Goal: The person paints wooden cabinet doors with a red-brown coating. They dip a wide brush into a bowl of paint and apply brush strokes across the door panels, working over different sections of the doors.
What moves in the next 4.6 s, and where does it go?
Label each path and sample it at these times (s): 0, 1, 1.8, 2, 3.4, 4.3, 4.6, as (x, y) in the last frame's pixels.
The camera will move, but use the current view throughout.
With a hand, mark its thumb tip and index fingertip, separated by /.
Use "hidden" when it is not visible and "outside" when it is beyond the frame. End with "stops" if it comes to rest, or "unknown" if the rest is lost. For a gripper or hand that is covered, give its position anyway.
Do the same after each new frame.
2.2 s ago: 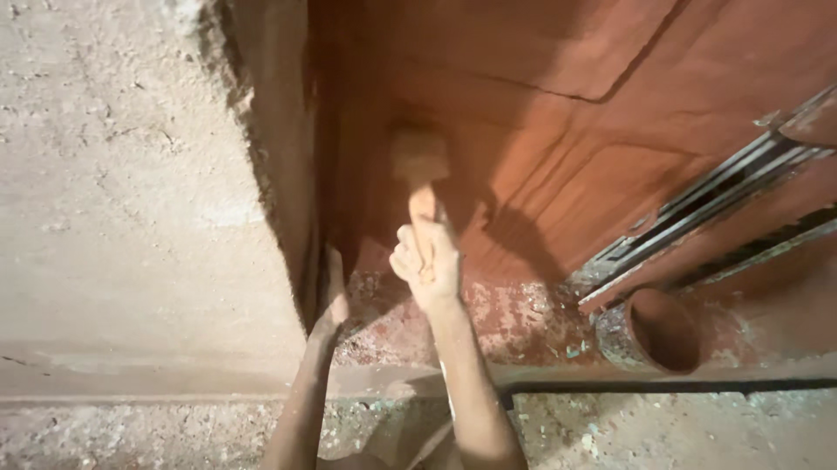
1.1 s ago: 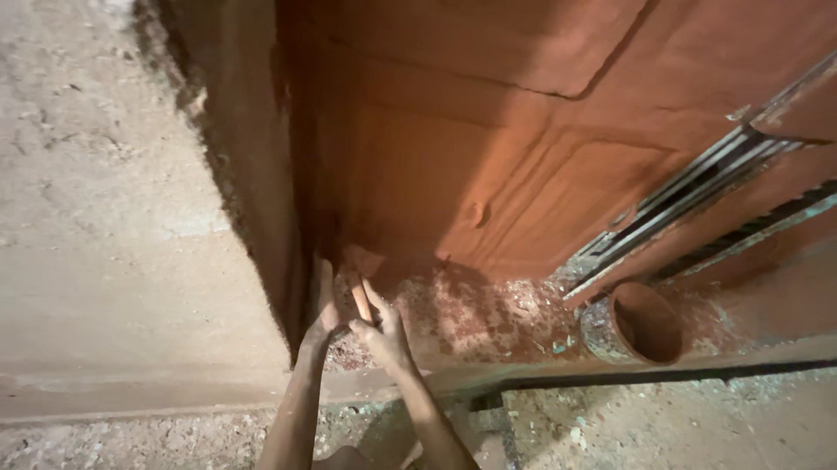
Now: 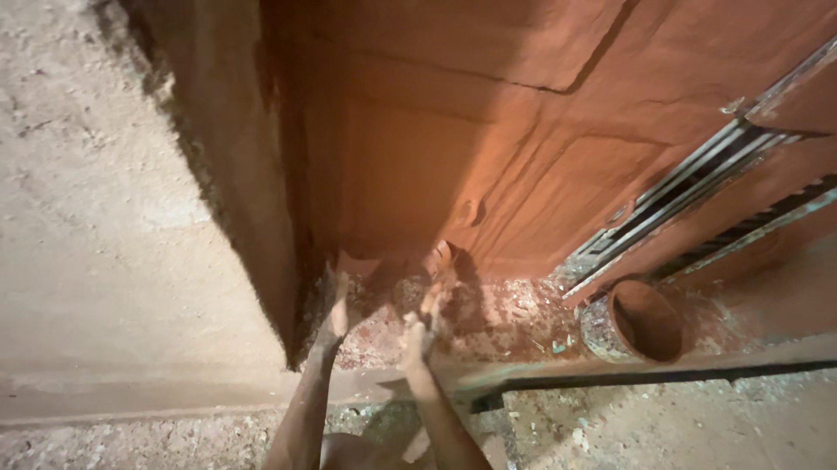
wide paint brush: (437, 287) (363, 298) (375, 276) (385, 283) (443, 298) (499, 255) (525, 201)
left hand: (345, 266)/(328, 247) (353, 266)/(366, 293) (352, 255)/(366, 282) (350, 253)/(362, 279) (424, 263)/(405, 233) (472, 261)/(449, 230) (456, 266)/(434, 237)
right hand: (409, 313)/(434, 283) (359, 310)/(371, 288) (372, 311)/(378, 279) (377, 310)/(393, 289) (449, 327)/(447, 300) (499, 286)/(507, 240) (510, 260)/(529, 222)

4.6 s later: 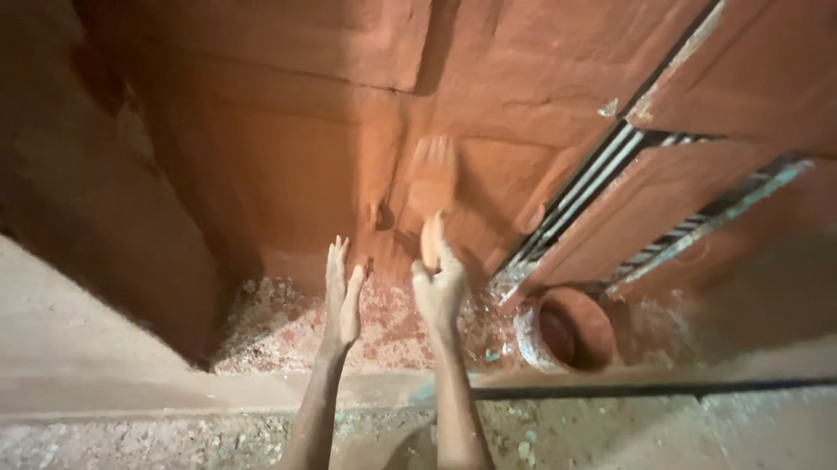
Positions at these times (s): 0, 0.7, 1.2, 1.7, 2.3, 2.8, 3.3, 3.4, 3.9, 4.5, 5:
wide paint brush: (432, 206) (431, 213) (415, 207) (382, 298) (362, 224) (458, 218) (492, 213) (536, 220) (379, 214) (381, 213) (506, 219)
left hand: (360, 270)/(345, 241) (379, 264)/(368, 235) (369, 256)/(358, 230) (350, 262)/(339, 236) (341, 233)/(329, 204) (346, 223)/(332, 193) (343, 222)/(332, 192) (348, 220)/(337, 190) (328, 213)/(329, 182) (318, 203)/(314, 169) (318, 206)/(314, 170)
right hand: (417, 265)/(436, 227) (421, 276)/(439, 231) (406, 246)/(423, 200) (381, 331)/(385, 312) (381, 284)/(394, 236) (431, 259)/(464, 219) (478, 257)/(497, 224) (514, 257)/(544, 228) (385, 272)/(398, 226) (374, 259)/(395, 210) (468, 231)/(509, 199)

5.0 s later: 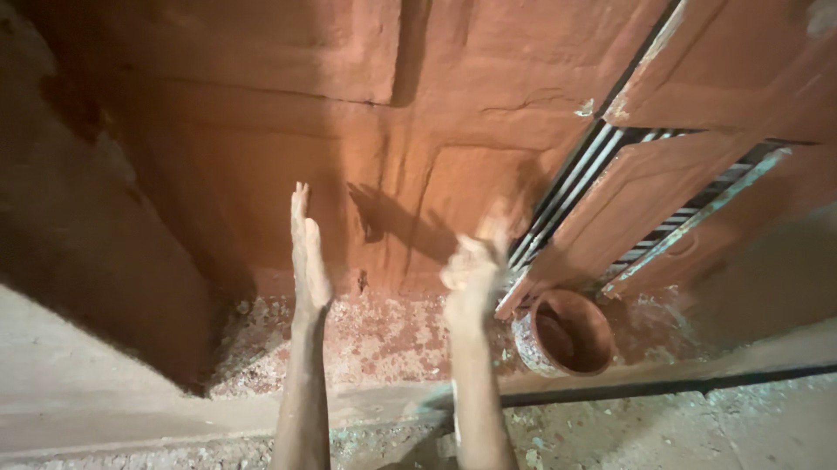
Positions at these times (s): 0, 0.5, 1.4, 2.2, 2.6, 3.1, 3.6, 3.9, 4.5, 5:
wide paint brush: (496, 225) (481, 199) (510, 269) (420, 277) (497, 282) (459, 309) (402, 299) (429, 278) (432, 294) (453, 289)
left hand: (308, 222)/(302, 187) (326, 229)/(319, 199) (372, 268)/(355, 240) (392, 278)/(371, 252) (399, 287)/(383, 261) (405, 294)/(385, 270) (398, 295)/(375, 276) (412, 302)/(401, 278) (415, 298)/(396, 272) (437, 279)/(417, 250)
right hand: (459, 239)/(498, 204) (469, 237)/(473, 229) (492, 287)/(516, 251) (423, 314)/(435, 273) (478, 309)/(479, 309) (449, 326)/(447, 320) (411, 330)/(409, 295) (439, 305)/(434, 269) (430, 312)/(433, 274) (450, 323)/(450, 300)

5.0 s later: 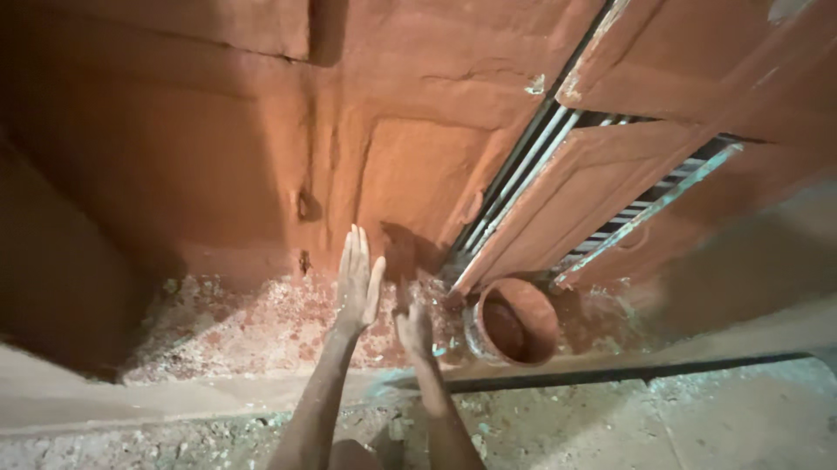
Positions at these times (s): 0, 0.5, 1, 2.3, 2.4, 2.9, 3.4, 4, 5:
wide paint brush: (403, 274) (462, 208) (447, 245) (523, 169) (459, 173) (492, 171) (343, 130) (362, 174) (348, 254)
left hand: (379, 264)/(360, 232) (392, 262)/(372, 230) (396, 251)/(372, 219) (283, 201)/(266, 159) (288, 192)/(268, 150) (298, 186)/(268, 141) (177, 194)/(164, 144) (215, 227)/(200, 183) (258, 272)/(231, 237)
right hand: (397, 310)/(399, 286) (453, 270)/(468, 218) (444, 285)/(451, 241) (481, 193)/(515, 163) (419, 180)/(429, 182) (465, 204)/(499, 174) (338, 209)/(367, 162) (348, 225)/(367, 206) (335, 304)/(359, 263)

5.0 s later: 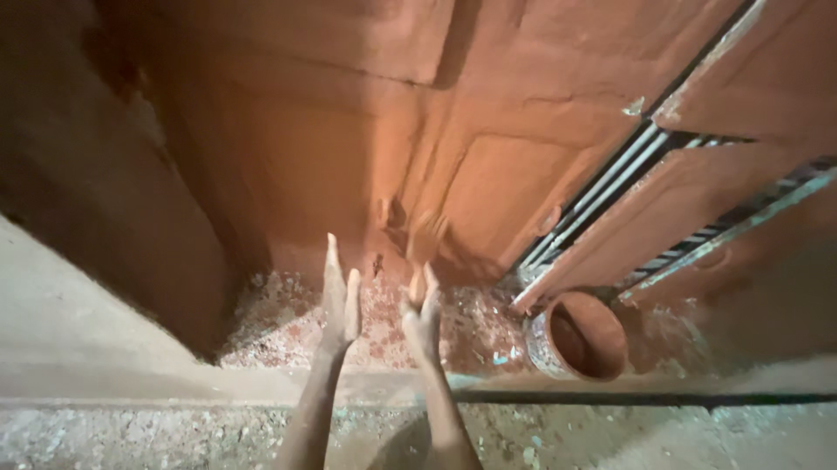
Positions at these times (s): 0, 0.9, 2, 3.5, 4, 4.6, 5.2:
wide paint brush: (421, 258) (377, 275) (389, 273) (405, 264) (387, 223) (387, 276) (441, 226)
left hand: (353, 270)/(328, 237) (328, 268)/(313, 234) (316, 259)/(310, 231) (307, 250)/(307, 226) (303, 258)/(303, 233) (329, 256)/(327, 229) (330, 251)/(322, 223)
right hand: (407, 305)/(431, 267) (385, 324)/(398, 288) (370, 320)/(367, 318) (401, 308)/(388, 323) (381, 243)/(368, 257) (389, 301)/(381, 311) (429, 260)/(428, 251)

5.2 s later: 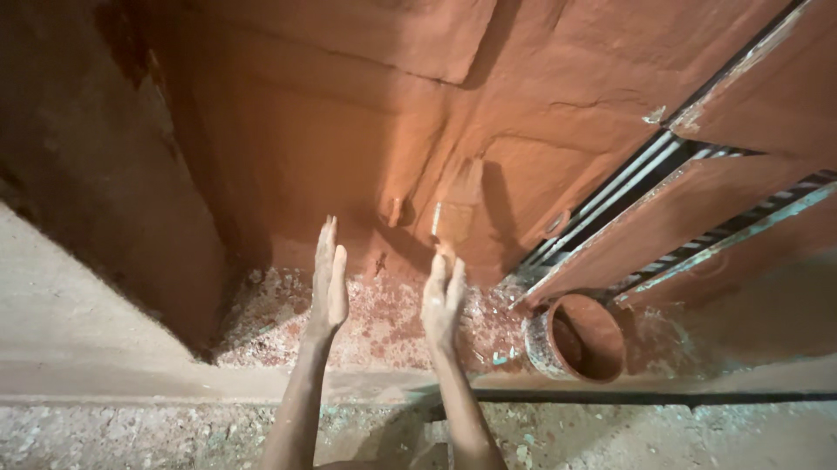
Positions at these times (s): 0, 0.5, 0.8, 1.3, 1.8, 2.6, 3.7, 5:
wide paint brush: (451, 226) (393, 269) (435, 208) (417, 229) (386, 297) (419, 237) (489, 290) (461, 217)
left hand: (340, 249)/(330, 220) (353, 247)/(343, 218) (352, 251)/(342, 222) (348, 252)/(340, 225) (343, 254)/(335, 227) (334, 240)/(328, 212) (411, 265)/(398, 240) (400, 259)/(383, 227)
right hand: (439, 260)/(437, 251) (394, 292)/(386, 302) (424, 263)/(416, 252) (411, 261)/(402, 255) (381, 308)/(370, 315) (419, 264)/(406, 275) (468, 319)/(477, 311) (459, 244)/(455, 237)

